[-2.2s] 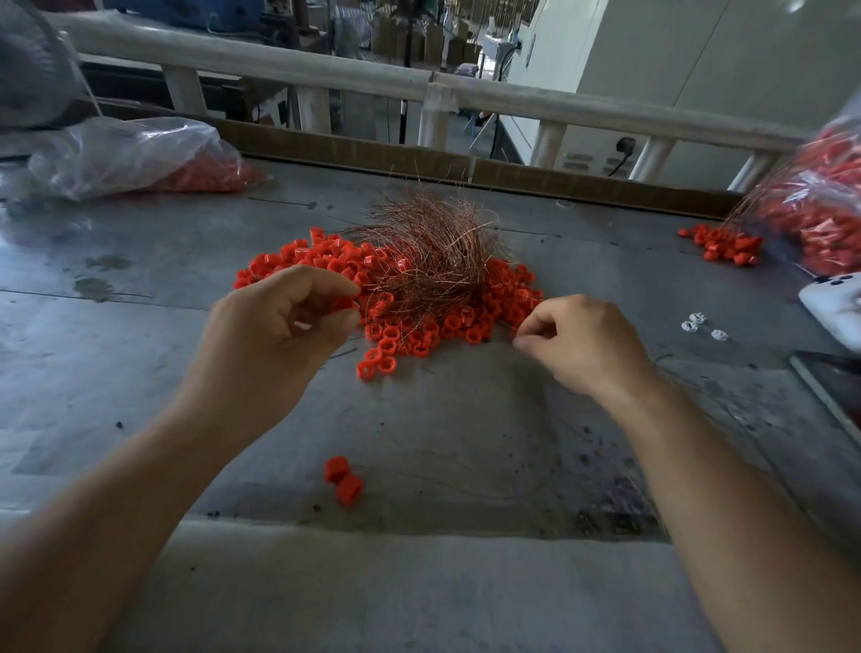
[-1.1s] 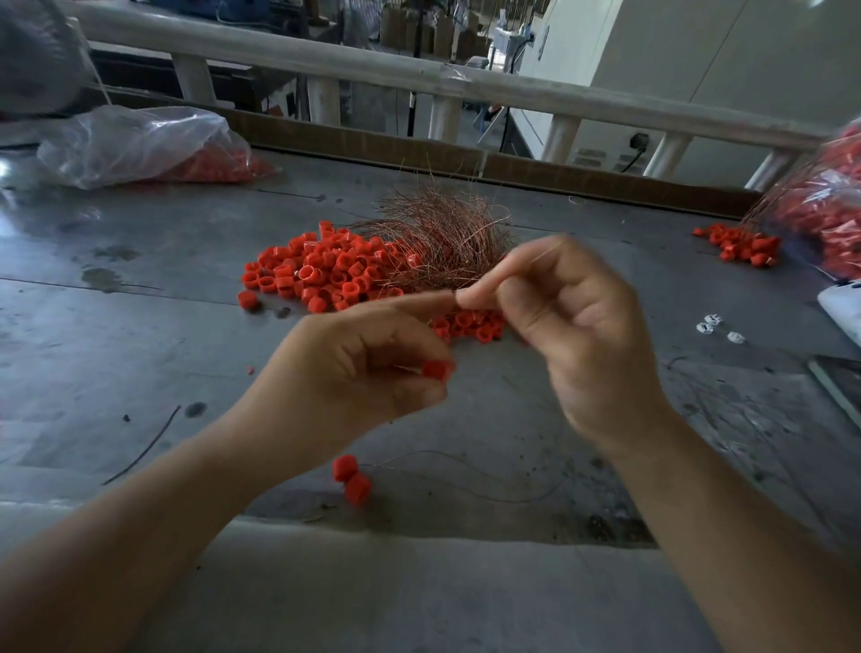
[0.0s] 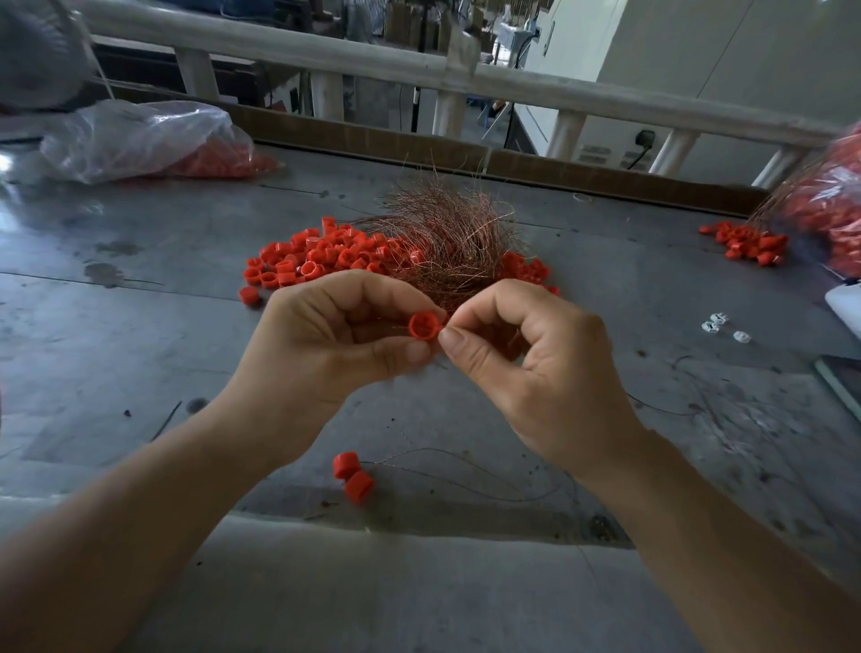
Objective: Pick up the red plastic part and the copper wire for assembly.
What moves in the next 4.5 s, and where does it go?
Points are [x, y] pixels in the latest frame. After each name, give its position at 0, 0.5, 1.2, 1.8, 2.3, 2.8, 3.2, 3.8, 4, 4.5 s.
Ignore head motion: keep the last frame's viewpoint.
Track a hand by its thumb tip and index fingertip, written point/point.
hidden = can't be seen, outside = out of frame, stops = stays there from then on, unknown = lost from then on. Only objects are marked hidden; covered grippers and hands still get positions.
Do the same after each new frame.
red plastic cap: [424, 326] [430, 317] [427, 319] [434, 336] [426, 330] [435, 339] [437, 346] stops
thin copper wire: [444, 329] [454, 322] [457, 329] [459, 356] [458, 381] [464, 390] [471, 408] [472, 422] stops
small red plastic insert: hidden hidden hidden hidden [535, 330] [541, 324] [491, 311] [473, 324] [471, 321] [465, 327]
left hand: [440, 365]/[443, 321] [419, 348]/[445, 305] [410, 349]/[443, 297] [416, 365]/[450, 331] [412, 356]/[444, 324] [419, 367]/[451, 332] [420, 369]/[457, 345] stops
right hand: [436, 329]/[440, 341] [449, 325]/[453, 336] [456, 328]/[453, 339] [431, 376]/[434, 373] [534, 318]/[528, 309] [531, 316]/[525, 310] [500, 307]/[482, 310] [478, 329]/[448, 317] [478, 323]/[447, 316] [465, 323]/[446, 317]

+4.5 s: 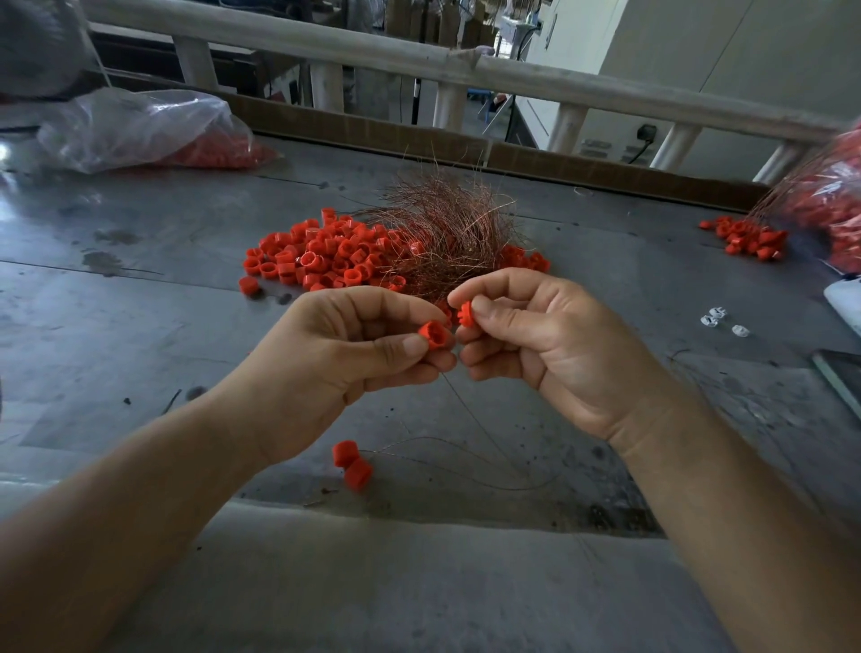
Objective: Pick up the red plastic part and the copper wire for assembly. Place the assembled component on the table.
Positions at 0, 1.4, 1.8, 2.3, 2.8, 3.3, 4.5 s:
red plastic cap: [435, 335] [428, 351] [431, 347] [442, 356] [435, 355] [387, 309] [364, 440]
thin copper wire: [472, 413] [443, 424] [441, 424] [535, 488] [530, 508] [445, 340] hidden
small red plastic insert: [465, 315] [432, 351] [436, 346] [443, 355] [436, 353] hidden hidden
left hand: [424, 357]/[456, 335] [422, 371]/[448, 343] [423, 367]/[456, 328] [462, 390]/[469, 299] [469, 373]/[455, 269] [378, 291]/[420, 247] [319, 307]/[323, 267]
right hand: [466, 311]/[447, 306] [414, 372]/[420, 338] [426, 361]/[429, 333] [418, 365]/[412, 351] [409, 364]/[412, 358] [444, 354]/[429, 341] [411, 392]/[417, 399]

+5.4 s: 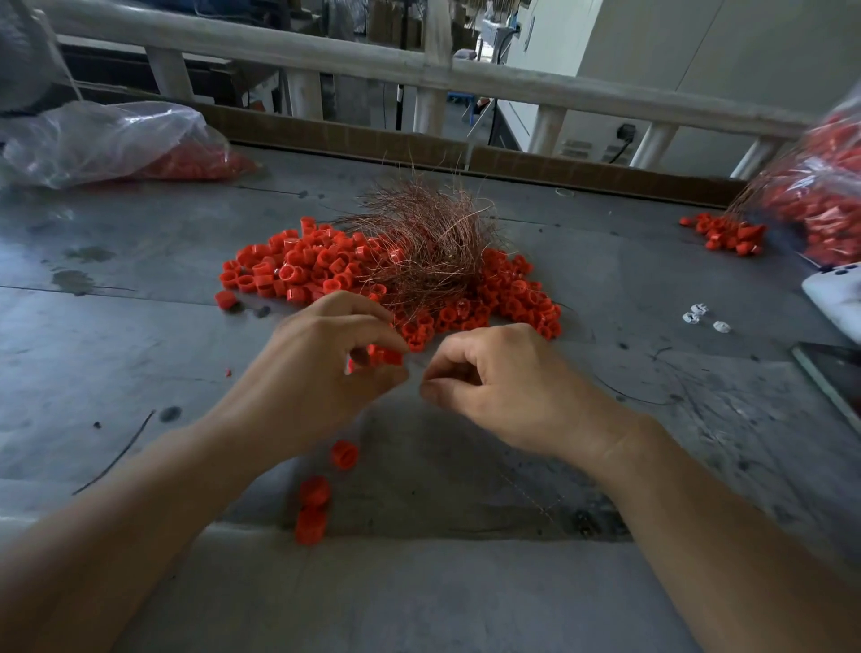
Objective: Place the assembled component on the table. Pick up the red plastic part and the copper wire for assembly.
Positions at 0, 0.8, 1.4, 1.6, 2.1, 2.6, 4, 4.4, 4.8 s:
red plastic cap: [391, 357] [400, 355] [395, 359] [392, 356] [433, 377] [422, 361] [395, 320] [395, 314] [390, 321]
thin copper wire: hidden hidden [470, 237] [505, 239] [450, 369] [446, 379] [446, 292] [439, 298] [439, 312]
left hand: [400, 376]/[411, 354] [411, 373]/[419, 349] [410, 371]/[421, 347] [405, 368]/[416, 346] [453, 404]/[473, 343] [432, 383]/[452, 352] [407, 367]/[426, 308] [400, 354]/[422, 288] [406, 360]/[424, 310]
right hand: [410, 383]/[413, 381] [477, 274]/[506, 223] [492, 248]/[492, 228] [531, 219]/[529, 209] [432, 305]/[420, 301] [421, 320]/[404, 312] [453, 297]/[439, 291] [442, 309]/[432, 296] [446, 316]/[430, 317]

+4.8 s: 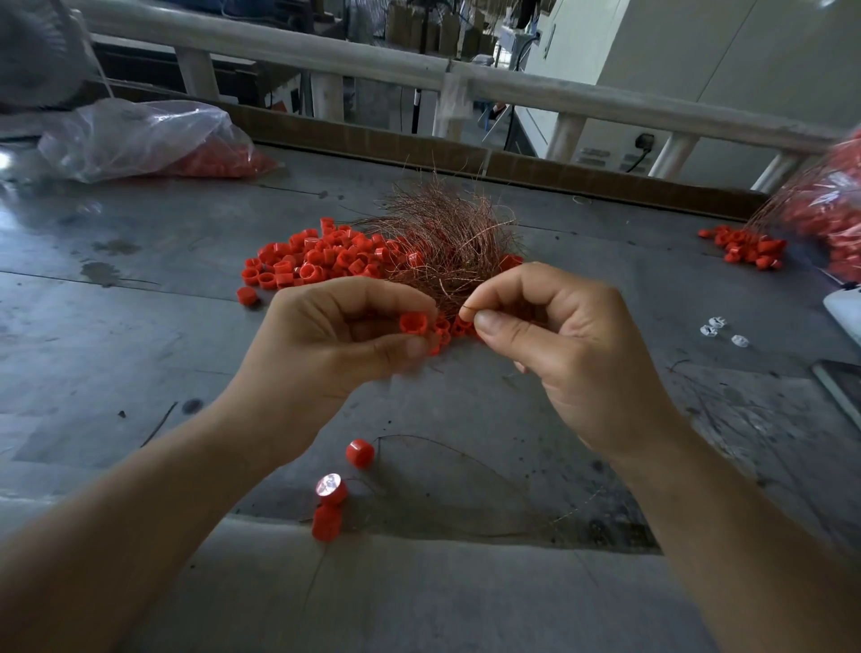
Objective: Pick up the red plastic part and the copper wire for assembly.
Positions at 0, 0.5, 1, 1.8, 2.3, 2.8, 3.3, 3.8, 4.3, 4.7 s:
red plastic cap: [413, 323] [425, 326] [421, 332] [435, 335] [427, 326] [431, 336] [434, 342] stops
thin copper wire: [461, 316] [440, 354] [452, 343] [451, 347] [448, 345] [449, 349] [451, 355] stops
left hand: [428, 362]/[446, 314] [441, 389]/[453, 311] [430, 354]/[457, 311] [429, 350]/[449, 318] [447, 377]/[453, 302] [432, 371]/[456, 301] [453, 384]/[468, 317] [451, 392]/[469, 311] [441, 386]/[472, 320] [438, 380]/[471, 323]
right hand: [467, 320]/[453, 321] [439, 357]/[428, 363] [444, 348]/[449, 342] [444, 352]/[446, 358] [433, 353]/[441, 362] [435, 359]/[448, 368] [435, 370]/[453, 383] [446, 373]/[454, 392] [450, 394]/[466, 391] [469, 378]/[463, 381]

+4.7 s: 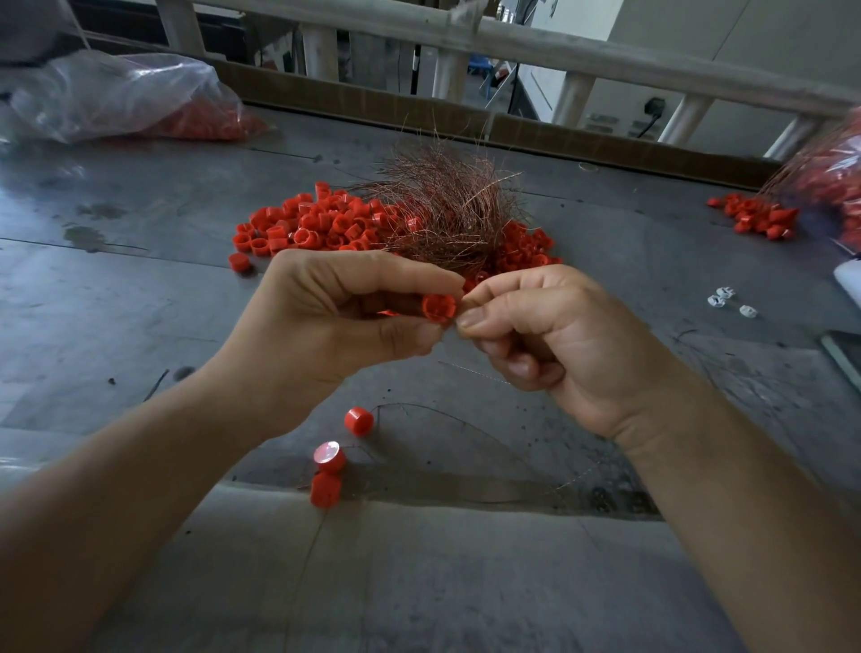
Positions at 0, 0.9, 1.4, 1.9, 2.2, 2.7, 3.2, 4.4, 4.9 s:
thin copper wire: [457, 320] [466, 309] [464, 306] [464, 338] [470, 419] [491, 424] [485, 425] [458, 408] [461, 410]
small red plastic insert: hidden hidden hidden hidden hidden [488, 302] [499, 282] [443, 304] [439, 310]
left hand: [440, 343]/[475, 283] [434, 315]/[463, 270] [434, 312]/[460, 276] [414, 321]/[449, 292] [423, 342]/[457, 311] [428, 346]/[463, 318] [450, 353]/[461, 317] [423, 333]/[443, 306] [426, 334]/[449, 312]
right hand: [472, 342]/[466, 345] [484, 332]/[474, 329] [457, 320]/[459, 319] [445, 313]/[458, 318] [542, 270]/[553, 283] [482, 306]/[482, 291] [485, 292]/[496, 269] [427, 331]/[428, 292] [428, 335]/[427, 295]

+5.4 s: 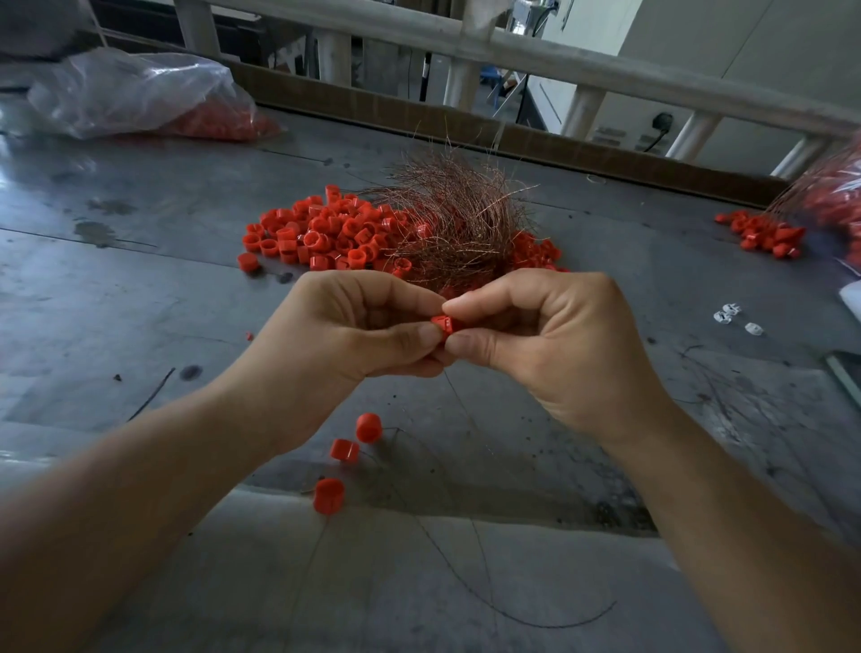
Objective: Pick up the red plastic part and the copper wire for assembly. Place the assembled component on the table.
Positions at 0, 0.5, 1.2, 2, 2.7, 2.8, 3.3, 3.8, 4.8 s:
red plastic cap: [441, 326] [437, 338] [442, 341] [447, 353] [388, 302] [390, 316] [365, 447] stops
thin copper wire: [471, 424] [455, 444] [451, 458] [458, 492] [468, 330] [460, 351] [517, 456] [526, 465] hidden
small red plastic insert: [447, 324] [442, 338] [445, 341] [448, 352] hidden hidden hidden hidden hidden
red plastic cap: hidden hidden hidden hidden hidden hidden [318, 263] [322, 278] [438, 354]
left hand: [438, 351]/[460, 325] [429, 361]/[465, 341] [430, 369]/[466, 351] [463, 380]/[472, 263] [382, 301]/[415, 269] [384, 266]/[389, 267] [316, 277]/[316, 224] [323, 284]/[328, 254] [455, 368]/[457, 362]
right hand: [434, 346]/[437, 308] [426, 359]/[429, 326] [424, 366]/[432, 328] [427, 365]/[425, 361] [453, 324]/[464, 339] [443, 350]/[456, 363] [419, 397]/[428, 398] [424, 383]/[431, 388] [499, 271]/[501, 225]

